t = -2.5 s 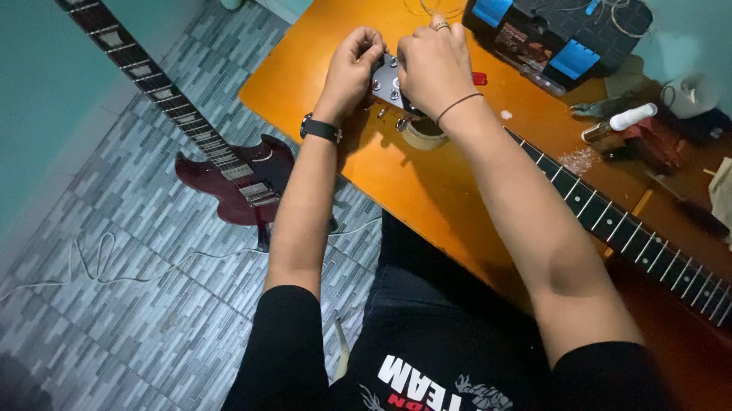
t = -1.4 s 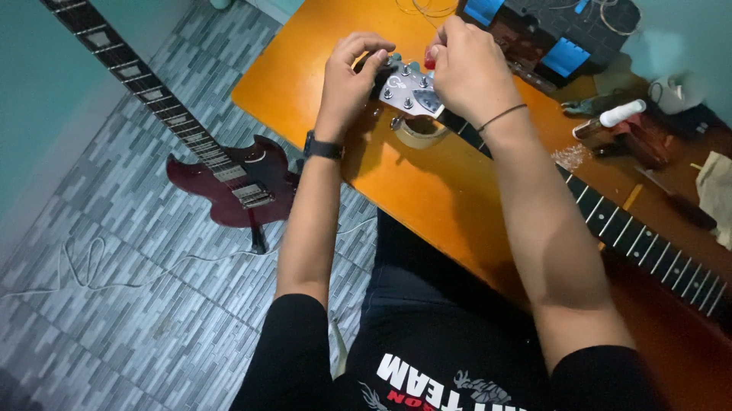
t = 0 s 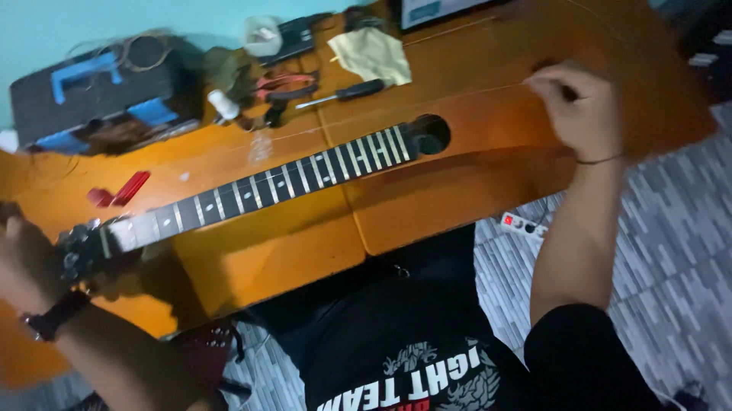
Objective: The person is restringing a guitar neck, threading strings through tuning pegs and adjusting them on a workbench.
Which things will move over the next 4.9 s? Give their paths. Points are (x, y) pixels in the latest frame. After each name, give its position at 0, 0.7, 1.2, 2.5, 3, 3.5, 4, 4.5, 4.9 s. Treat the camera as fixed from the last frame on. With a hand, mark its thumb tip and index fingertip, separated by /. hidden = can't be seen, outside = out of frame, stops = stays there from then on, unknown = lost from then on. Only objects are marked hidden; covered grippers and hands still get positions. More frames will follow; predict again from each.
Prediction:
thin metal guitar string: (332, 123) (417, 91) (532, 86) (320, 114) (326, 106) (412, 130) (415, 109) (411, 105) (367, 124)
black-handled screwdriver: (349, 92) (349, 92) (349, 92) (349, 92) (361, 52) (621, 77) (602, 102) (590, 92) (582, 87)
left hand: (18, 224)/(15, 214) (506, 119)/(505, 82) (540, 86)/(522, 91) (411, 100)/(412, 100) (409, 107)/(410, 97) (511, 105)/(521, 98) (547, 81)/(553, 75) stops
right hand: (535, 80)/(530, 83) (451, 107)/(452, 99) (548, 90)/(555, 73) (386, 44)/(376, 52) (377, 63)/(372, 45) (614, 85)/(614, 70) (598, 125)/(588, 104) (596, 113)/(582, 107) (595, 106)/(586, 110)

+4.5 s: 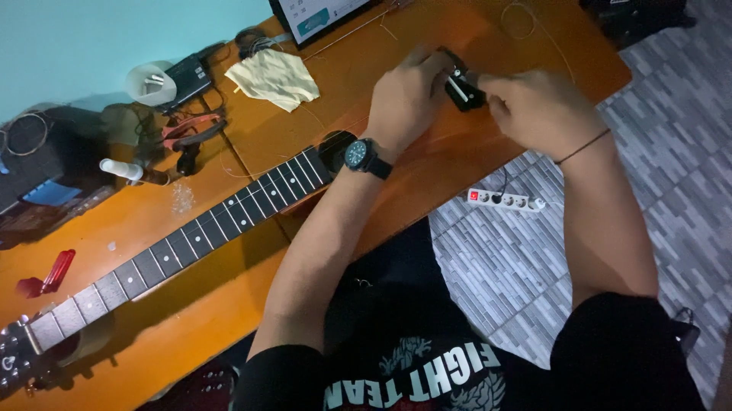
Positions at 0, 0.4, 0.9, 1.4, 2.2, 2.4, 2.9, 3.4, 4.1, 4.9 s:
thin metal guitar string: (320, 130) (282, 158) (243, 175) (241, 174) (249, 173) (246, 173) (248, 172) (255, 171) (319, 124) (339, 124)
black-handled screwdriver: (486, 82) (478, 79) (481, 84) (478, 84) (475, 91) (476, 90) (477, 99) (483, 88) (490, 75) (569, 81)
left hand: (441, 75)/(446, 70) (443, 76)/(451, 73) (442, 77)/(457, 72) (438, 75)/(446, 83) (442, 75)/(451, 79) (442, 75)/(451, 78) (443, 72)/(455, 77) (436, 75)/(450, 82) (451, 61)/(454, 66) (456, 62)/(462, 65)
right hand: (496, 102)/(484, 98) (494, 96)/(488, 100) (494, 103)/(495, 110) (491, 101)/(489, 109) (494, 102)/(489, 118) (489, 102)/(493, 113) (484, 105)/(487, 114) (486, 103)/(486, 111) (519, 90)/(512, 76) (494, 93)/(503, 86)

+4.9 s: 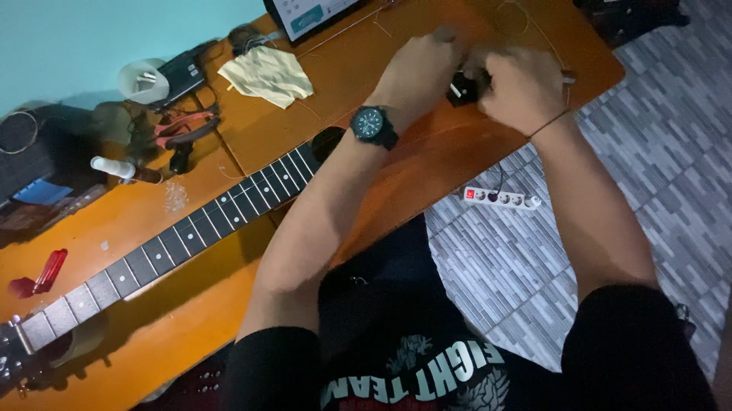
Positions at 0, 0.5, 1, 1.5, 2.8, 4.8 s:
thin metal guitar string: (332, 121) (328, 120) (327, 121) (328, 114) (328, 121) (89, 272)
black-handled screwdriver: (560, 78) (563, 82) (566, 82) (565, 68) (493, 65) hidden
left hand: (448, 59)/(454, 62) (438, 69)/(458, 66) (439, 65)/(457, 60) (450, 63)/(460, 61) (446, 67)/(462, 46) (94, 266)/(106, 257)
right hand: (486, 90)/(495, 82) (492, 89)/(481, 82) (488, 87)/(478, 79) (475, 76)/(483, 73) (478, 75)/(479, 68) (182, 77)/(187, 78)

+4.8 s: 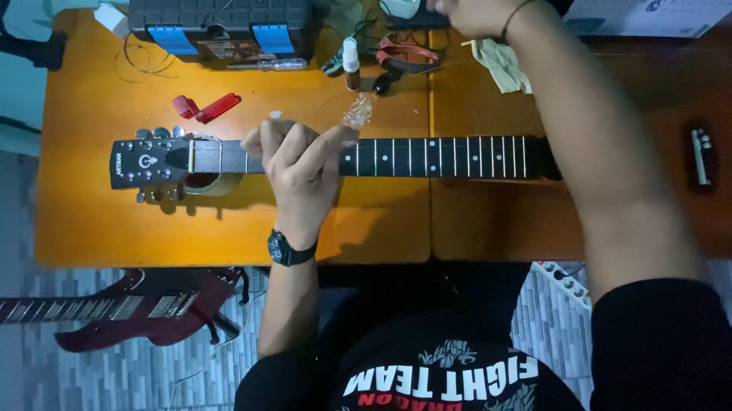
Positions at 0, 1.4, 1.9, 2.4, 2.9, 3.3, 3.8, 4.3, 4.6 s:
thin metal guitar string: (326, 135) (283, 176) (298, 184) (270, 176) (330, 193) (371, 212) (342, 206) (386, 245) (391, 249)
left hand: (332, 132)/(347, 131) (302, 195)/(314, 174) (285, 207)/(312, 207) (220, 205)/(249, 214) (344, 216)/(356, 209) (353, 234)/(380, 239) (313, 244)/(335, 247) (368, 254)/(385, 248) (390, 277)/(407, 271)
right hand: (445, 7)/(439, 10) (325, 207)/(313, 189) (300, 174)/(273, 151) (344, 178)/(325, 171) (357, 249)/(354, 242) (408, 180)/(398, 179) (428, 190)/(414, 178) (389, 263)/(399, 261) (448, 229)/(432, 222)

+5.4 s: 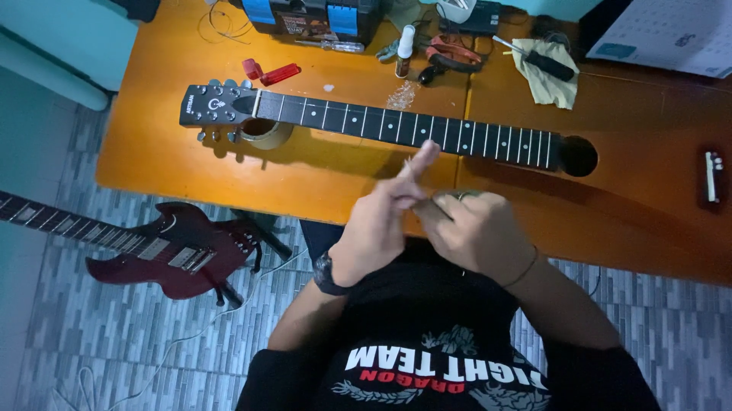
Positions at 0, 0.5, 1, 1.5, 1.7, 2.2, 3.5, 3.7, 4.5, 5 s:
thin metal guitar string: (412, 185) (433, 196) (380, 157) (414, 164) (425, 176) (423, 196) (419, 174) (416, 177) (431, 172) (430, 166)
left hand: (409, 192)/(417, 187) (420, 211)/(435, 224) (357, 165)/(368, 181) (423, 186)/(430, 178) (424, 190)/(433, 192) (421, 202)/(425, 220) (404, 167)/(407, 181) (403, 169)/(406, 180) (416, 168)/(421, 174) (430, 179)/(427, 171)
right hand: (421, 215)/(428, 213) (464, 159)/(458, 152) (419, 179)/(414, 180) (420, 207)/(429, 213) (428, 211)/(433, 209) (430, 182)/(427, 184) (428, 169)/(440, 150) (417, 176)/(420, 159) (461, 163)/(462, 164) (454, 163)/(455, 166)

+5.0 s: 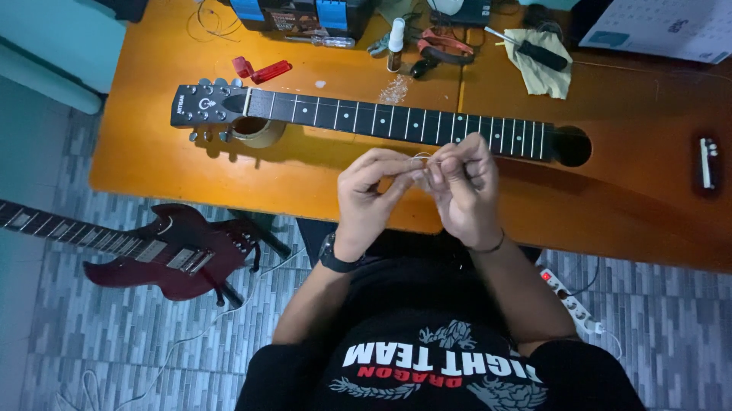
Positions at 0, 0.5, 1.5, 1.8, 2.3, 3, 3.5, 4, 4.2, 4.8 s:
thin metal guitar string: (422, 161) (405, 170) (433, 170) (418, 174) (413, 171) (437, 169) (421, 178) (329, 119) hidden hidden
left hand: (422, 175)/(419, 166) (391, 158)/(391, 161) (417, 204)/(425, 165) (438, 196)/(424, 179) (405, 175)/(388, 189) (431, 197)/(433, 187) (416, 201)/(413, 194) (340, 118)/(336, 122) (273, 10)/(259, 7) outside
right hand: (446, 157)/(447, 161) (427, 169)/(427, 171) (471, 153)/(477, 158) (449, 162)/(455, 164) (441, 159)/(443, 161) (466, 150)/(468, 152) (440, 162)/(445, 160) (422, 149)/(419, 137) (415, 167)/(410, 161) (399, 183)/(395, 181)

